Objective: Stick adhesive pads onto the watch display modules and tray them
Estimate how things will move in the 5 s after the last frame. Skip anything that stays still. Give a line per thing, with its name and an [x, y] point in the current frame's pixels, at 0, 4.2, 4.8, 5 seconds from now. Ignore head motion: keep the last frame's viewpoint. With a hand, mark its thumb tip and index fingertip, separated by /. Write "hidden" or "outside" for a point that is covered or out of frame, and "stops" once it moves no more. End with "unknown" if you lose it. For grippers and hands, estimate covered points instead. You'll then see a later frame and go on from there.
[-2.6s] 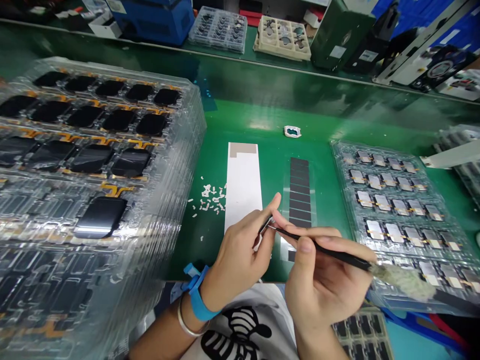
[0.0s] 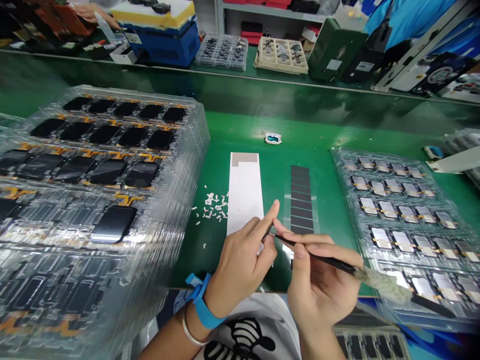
black tweezers with taped grip: [345, 267] [247, 252] [252, 247] [250, 247]
watch display module: [114, 223] hidden [227, 224] [228, 225]
right hand: [297, 246]/[312, 250] [236, 226]/[229, 214] [249, 214]/[237, 213] [249, 214]/[238, 216]

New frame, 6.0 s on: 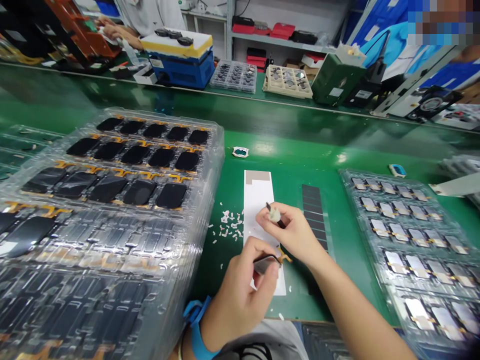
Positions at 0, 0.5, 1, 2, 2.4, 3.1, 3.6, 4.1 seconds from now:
black tweezers with taped grip: [277, 218] [287, 221] [288, 229] [280, 224] [302, 200] [275, 169] [268, 170] [320, 246]
watch display module: [266, 264] [248, 246] [248, 243] [247, 244] [254, 244] [270, 249] [269, 247] [254, 245]
small gray adhesive pad: [249, 182] [249, 182] [249, 182] [249, 182] [249, 182] [249, 182] [241, 187] [260, 242]
left hand: [272, 261]/[274, 262] [257, 240]/[254, 239] [251, 241]/[251, 242] [256, 240]/[248, 241] [257, 240]/[256, 247] [272, 251]/[277, 249] [271, 251]/[276, 252] [248, 235]/[252, 237]
right hand: [257, 221]/[260, 225] [260, 237]/[261, 248] [256, 236]/[257, 247] [253, 237]/[260, 247] [287, 195]/[277, 213] [254, 169]/[264, 172] [251, 171]/[262, 171] [292, 241]/[305, 241]

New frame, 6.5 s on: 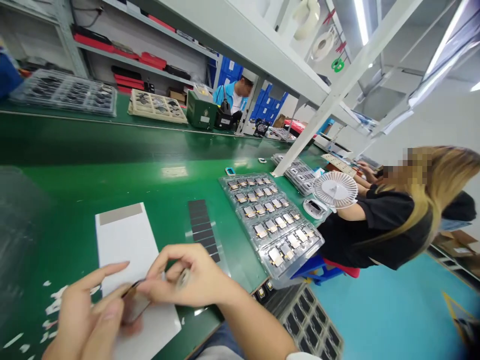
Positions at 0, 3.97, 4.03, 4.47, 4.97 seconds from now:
black tweezers with taped grip: [182, 279] hidden hidden [209, 265] [208, 263]
watch display module: [135, 302] hidden hidden [162, 269] [156, 272]

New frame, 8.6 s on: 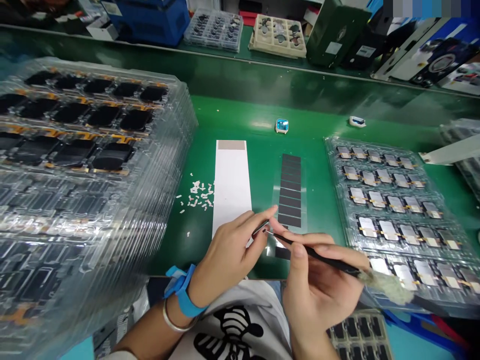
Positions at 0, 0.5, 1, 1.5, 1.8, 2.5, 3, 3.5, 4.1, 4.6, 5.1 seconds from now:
black tweezers with taped grip: [345, 267] [334, 262] [334, 263] [333, 261] [332, 260] [332, 261] [331, 260] [332, 261] [331, 259] [331, 263] [332, 259]
left hand: [263, 230]/[280, 208] [265, 230]/[276, 202] stops
right hand: [296, 241]/[320, 252] [288, 240]/[313, 249] [285, 240]/[311, 248] [284, 239]/[311, 247] [284, 240]/[310, 247] [284, 239]/[310, 247] [285, 239]/[310, 247] [285, 239]/[311, 246] [286, 239]/[309, 246] [281, 241]/[305, 249] [285, 240]/[309, 246]

